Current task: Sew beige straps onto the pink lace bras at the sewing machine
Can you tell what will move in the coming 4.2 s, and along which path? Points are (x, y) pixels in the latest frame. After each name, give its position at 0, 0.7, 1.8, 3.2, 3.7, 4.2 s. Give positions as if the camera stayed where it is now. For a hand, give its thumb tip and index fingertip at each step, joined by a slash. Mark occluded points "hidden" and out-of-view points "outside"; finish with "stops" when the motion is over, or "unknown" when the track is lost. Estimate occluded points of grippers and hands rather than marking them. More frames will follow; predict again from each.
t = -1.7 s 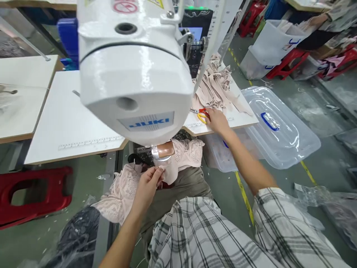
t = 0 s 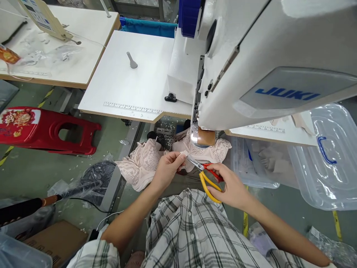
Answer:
red and yellow handled scissors: (207, 177) (218, 171) (271, 112) stops
pink lace bra: (187, 158) (185, 158) (211, 173) (200, 147) (198, 149) (201, 143)
left hand: (188, 155)/(184, 163) (182, 153)/(176, 163) (191, 182)/(203, 156) (204, 154)/(205, 138) (204, 154)/(202, 145) (202, 154)/(206, 135)
right hand: (208, 184)/(205, 169) (218, 172)/(213, 164) (221, 160)/(213, 159) unknown

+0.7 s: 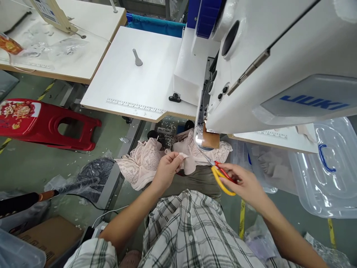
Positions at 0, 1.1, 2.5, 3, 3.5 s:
red and yellow handled scissors: (220, 174) (277, 117) stops
pink lace bra: (189, 160) (215, 177) (204, 149) (202, 151) (206, 145)
left hand: (186, 155)/(179, 164) (196, 185)/(206, 159) (208, 157)/(209, 141) (208, 157)/(206, 147) (207, 156)/(211, 138)
right hand: (221, 176)/(216, 167) (227, 163)/(218, 162) unknown

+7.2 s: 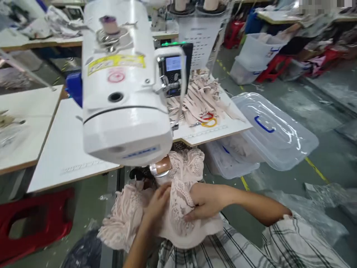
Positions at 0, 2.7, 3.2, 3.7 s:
pink lace bra: (184, 208) (167, 194) (171, 191) (176, 185)
left hand: (172, 189)/(171, 193) (159, 170)/(165, 166) stops

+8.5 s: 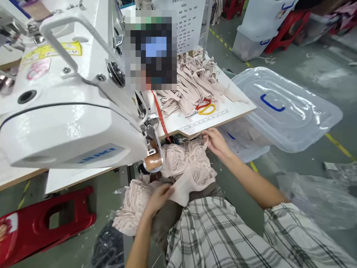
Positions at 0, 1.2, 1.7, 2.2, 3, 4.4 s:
pink lace bra: (192, 176) (175, 185) (172, 203) (168, 225) (177, 200) (175, 185)
left hand: (179, 187)/(175, 193) (168, 188)/(174, 190) unknown
right hand: (201, 130)/(208, 131) (171, 190)/(167, 186) unknown

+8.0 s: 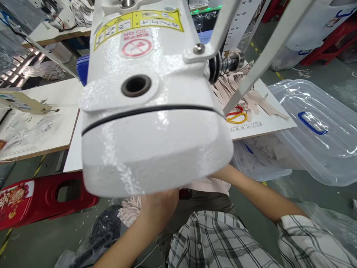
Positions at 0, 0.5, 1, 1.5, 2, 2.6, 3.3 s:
red and yellow handled scissors: (236, 115) (236, 115) (236, 115) (236, 115) (236, 115) (236, 115) (239, 128)
pink lace bra: (204, 186) (192, 182) (204, 224) (179, 207) (189, 209) (197, 209) (209, 208)
left hand: (171, 176)/(177, 166) (168, 177)/(172, 171) (176, 199)/(181, 200) (157, 190)/(158, 194) (167, 194)/(174, 194) (176, 189)/(176, 199) (182, 191)/(181, 190)
right hand: (184, 159)/(175, 153) (185, 160)/(177, 149) (190, 218)/(196, 223) (164, 187)/(167, 186) (172, 192)/(169, 184) (211, 148)/(202, 144) (245, 124)/(244, 115)

